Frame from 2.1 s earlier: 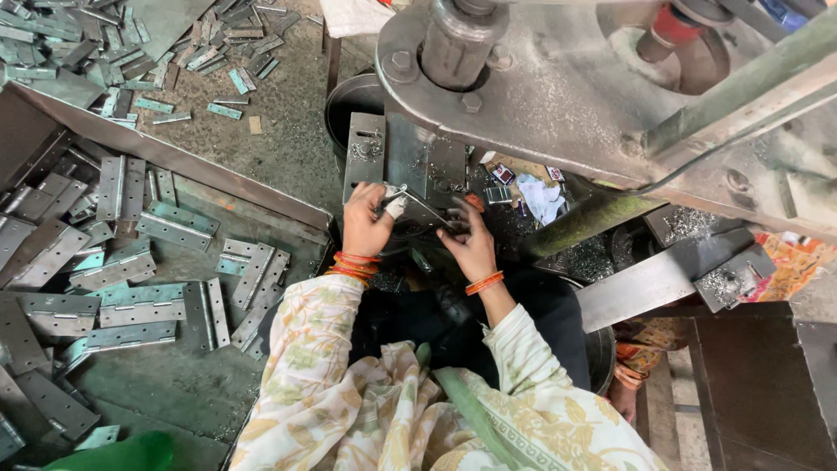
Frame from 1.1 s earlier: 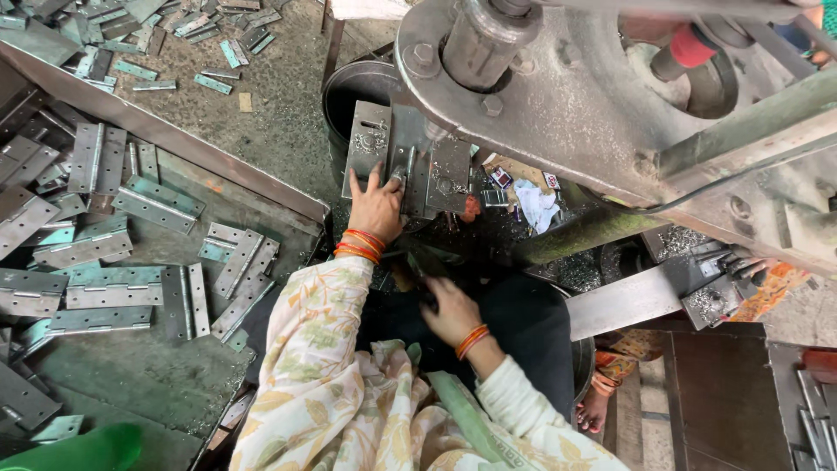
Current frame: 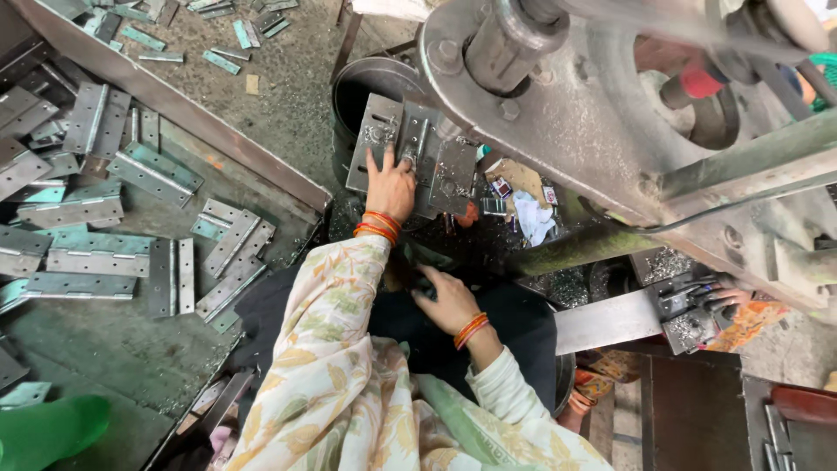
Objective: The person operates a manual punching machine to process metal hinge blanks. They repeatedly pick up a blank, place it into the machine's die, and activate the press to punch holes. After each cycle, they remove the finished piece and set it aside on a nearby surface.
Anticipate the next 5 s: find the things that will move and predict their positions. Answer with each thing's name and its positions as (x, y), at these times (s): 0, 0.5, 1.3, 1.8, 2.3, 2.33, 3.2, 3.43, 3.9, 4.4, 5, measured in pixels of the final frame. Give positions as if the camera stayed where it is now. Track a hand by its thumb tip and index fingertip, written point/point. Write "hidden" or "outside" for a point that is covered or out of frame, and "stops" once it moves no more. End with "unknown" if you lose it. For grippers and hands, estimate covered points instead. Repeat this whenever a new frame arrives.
steel butt hinge: (421, 141) (420, 139) (421, 126) (421, 126) (421, 126) (421, 126) (421, 126) (426, 124) (429, 110) (428, 99) hidden
steel butt hinge: (171, 276) (171, 276) (171, 276) (164, 272) (161, 251) (169, 249) (413, 188) (415, 178) (418, 159) (417, 149) (415, 151)
dark metal machine lever handle: (424, 283) (418, 308) (425, 294) (429, 271) (428, 276) (427, 276) (424, 287) (424, 289) (416, 317) (429, 287) (430, 284)
left hand: (411, 179)/(410, 172) (415, 189)/(409, 176) (412, 176)/(401, 155) (226, 254)/(205, 235) (168, 258)/(134, 233) (171, 252)/(138, 228) (411, 226)/(399, 198) (404, 217)/(398, 196) (403, 202)/(403, 189) (412, 185)/(404, 179) (414, 190)/(404, 186)
right hand: (417, 298)/(422, 269) (410, 317)/(415, 287) (417, 303)/(424, 275) (424, 272)/(426, 252) (420, 279)/(422, 259) (420, 280)/(421, 260) (412, 295)/(415, 268) (411, 297)/(415, 268) (409, 325)/(410, 294) (420, 299)/(424, 271) (419, 295)/(424, 267)

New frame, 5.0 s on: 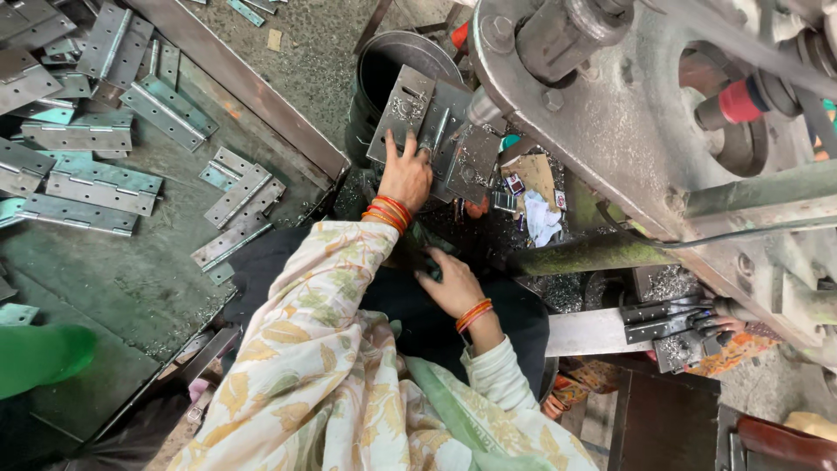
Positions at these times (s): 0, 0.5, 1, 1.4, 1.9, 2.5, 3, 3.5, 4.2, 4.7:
steel butt hinge: (439, 132) (442, 131) (451, 121) (451, 116) (454, 109) (436, 142) (443, 161) (473, 187) (437, 151) (438, 145)
dark metal machine lever handle: (432, 268) (418, 293) (414, 296) (428, 274) (414, 296) (424, 268) (427, 266) (441, 293) (441, 293) (417, 291)
left hand: (429, 172)/(420, 167) (427, 170)/(422, 163) (437, 155)/(433, 149) (433, 160)/(428, 149) (437, 150)/(434, 136) (423, 183)/(415, 177) (424, 183)/(426, 170) (439, 169)/(439, 154) (424, 198)/(424, 165) (428, 187)/(424, 167)
right hand: (419, 277)/(427, 251) (410, 299)/(418, 270) (406, 301)/(414, 272) (416, 285)/(425, 256) (406, 302)/(416, 276) (413, 278)/(422, 252) (414, 272)/(428, 244) (474, 206)/(483, 197) (431, 249)/(440, 216) (411, 298)/(418, 268)

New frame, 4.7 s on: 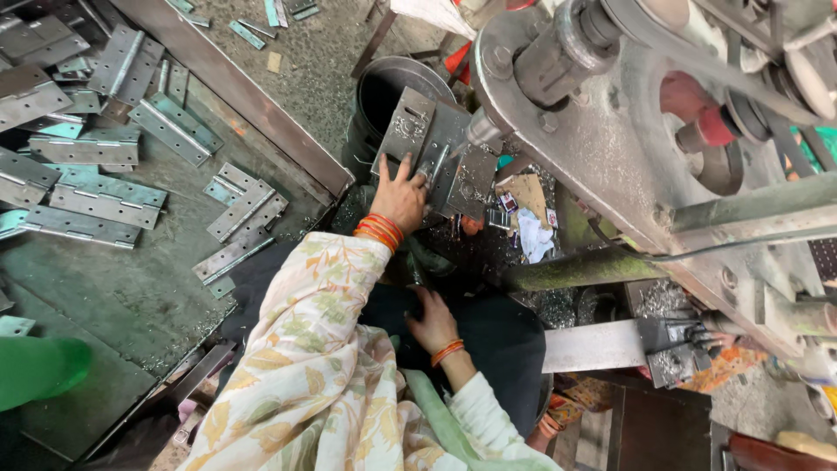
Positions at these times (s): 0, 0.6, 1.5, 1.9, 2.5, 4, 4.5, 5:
steel butt hinge: (437, 165) (440, 151) (443, 148) (450, 138) (452, 130) stops
steel butt hinge: (247, 212) (247, 212) (247, 212) (247, 212) (247, 212) (213, 190) (387, 148) (430, 181)
dark metal machine lever handle: (415, 306) (420, 299) (427, 295) (415, 311) (429, 289) (437, 275) (429, 277) (425, 285)
left hand: (425, 205)/(422, 185) (429, 183)/(423, 178) (430, 179)/(425, 175) (434, 173)/(434, 166) (437, 169)/(432, 161) (213, 197)/(198, 165) (369, 153)/(369, 116) (418, 227)/(409, 201)
right hand: (408, 313)/(415, 283) (412, 307)/(420, 282) (415, 301)/(422, 274) (405, 315)/(411, 289) (417, 301)/(423, 275) (426, 281)/(429, 260) (418, 284)/(422, 261) (413, 291)/(422, 263)

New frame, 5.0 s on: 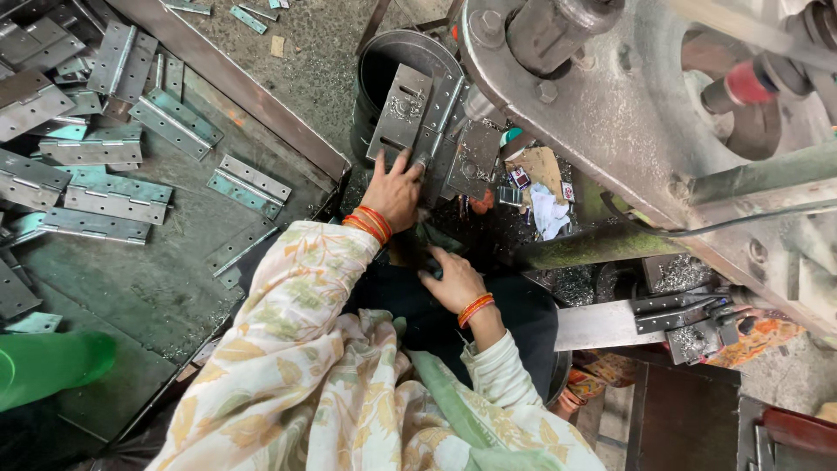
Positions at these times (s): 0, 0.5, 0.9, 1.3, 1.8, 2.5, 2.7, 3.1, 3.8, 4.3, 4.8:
steel butt hinge: (451, 102) (457, 88) (455, 84) hidden hidden hidden hidden hidden hidden hidden hidden
steel butt hinge: (432, 160) (439, 144) (440, 135) (442, 125) (442, 128) (451, 115) (451, 116) (450, 109) (448, 107) (433, 151) (447, 183)
dark metal machine lever handle: (432, 267) (418, 297) (437, 274) (426, 284) (426, 285) (425, 289) (420, 293) (438, 271) (432, 274) (434, 270) (448, 290)
left hand: (423, 208)/(414, 181) (425, 189)/(420, 167) (426, 170)/(419, 163) (429, 164)/(424, 155) (429, 168)/(423, 161) (439, 149)/(437, 144) (441, 157)/(435, 153) (439, 151)/(430, 148) (438, 154)/(431, 149) (422, 194)/(418, 180) (428, 192)/(433, 174)
right hand: (420, 274)/(428, 245) (410, 299)/(415, 272) (423, 283)/(432, 253) (418, 293)/(423, 269) (417, 288)/(425, 261) (418, 293)/(426, 266) (414, 300)/(417, 274) (428, 279)/(435, 252) (422, 285)/(430, 258) (421, 278)/(430, 250) (461, 230)/(481, 200)

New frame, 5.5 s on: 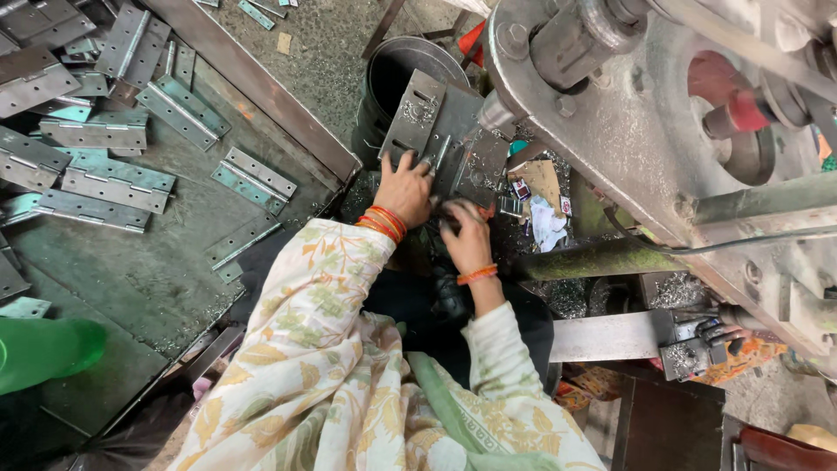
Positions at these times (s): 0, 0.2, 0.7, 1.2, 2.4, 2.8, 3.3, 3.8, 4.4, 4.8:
steel butt hinge: (441, 158) (445, 156) (449, 149) (451, 135) (462, 124) (467, 113) (459, 109) stops
steel butt hinge: (243, 242) (243, 242) (243, 242) (243, 242) (243, 242) (243, 242) (243, 242) (254, 227) (400, 142) (443, 166)
dark metal machine lever handle: (449, 296) (449, 296) (422, 296) (420, 298) (430, 287) (419, 300) (440, 268) (436, 265) (431, 273) (431, 279)
left hand: (433, 199)/(426, 177) (432, 202)/(428, 176) (432, 189)/(429, 177) (435, 171)/(432, 162) (446, 171)/(439, 160) (451, 158)/(441, 154) (367, 162)/(363, 140) (247, 239)/(241, 210) (375, 151)/(376, 123) (432, 202)/(428, 181)
right hand: (441, 224)/(444, 203) (433, 271)/(440, 241) (412, 301)/(422, 269) (410, 307)/(419, 275) (421, 295)/(424, 269) (416, 299)/(420, 275) (431, 274)/(436, 252) (428, 271)/(432, 248) (420, 281)/(425, 257) (419, 288)/(426, 260)

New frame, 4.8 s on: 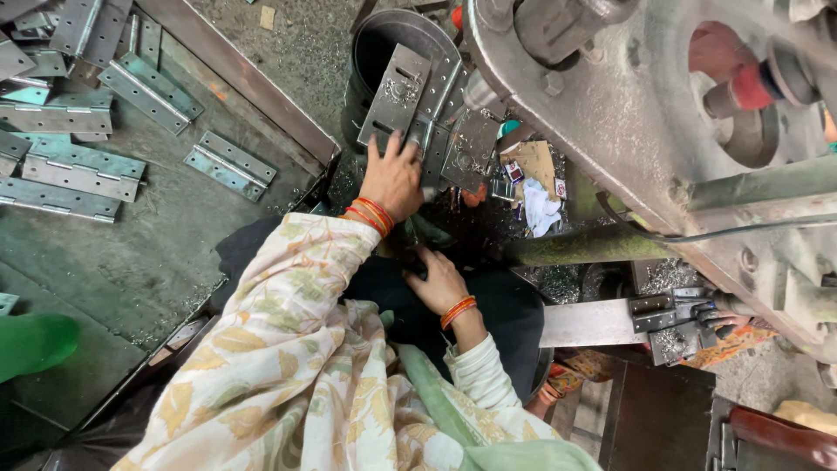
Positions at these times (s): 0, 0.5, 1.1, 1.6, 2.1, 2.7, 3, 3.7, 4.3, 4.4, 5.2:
steel butt hinge: (446, 88) (453, 71) (455, 59) hidden hidden hidden hidden hidden hidden hidden hidden
steel butt hinge: (428, 148) (433, 131) (437, 117) (436, 114) (447, 103) (446, 103) (444, 106) (447, 92) (450, 91) (450, 89) (429, 133)
dark metal machine lever handle: (417, 266) (406, 282) (424, 262) (418, 271) (415, 277) (410, 285) (414, 272) (418, 268) (404, 285) (404, 283) (413, 256)
left hand: (418, 186)/(414, 164) (422, 176)/(422, 148) (427, 149)/(420, 146) (425, 149)/(420, 145) (437, 144)/(428, 143) (428, 151)/(427, 141) (427, 146)/(425, 135) (432, 127)/(429, 116) (436, 127)/(434, 115) (436, 123)/(434, 110) (410, 180)/(409, 162)
right hand: (405, 274)/(413, 246) (401, 285)/(411, 260) (411, 271)/(421, 244) (407, 278)/(414, 252) (406, 282)/(412, 261) (401, 286)/(404, 263) (407, 279)/(411, 256) (408, 276)/(411, 253) (398, 287)/(399, 268) (398, 287)/(400, 266) (403, 267)/(414, 242)

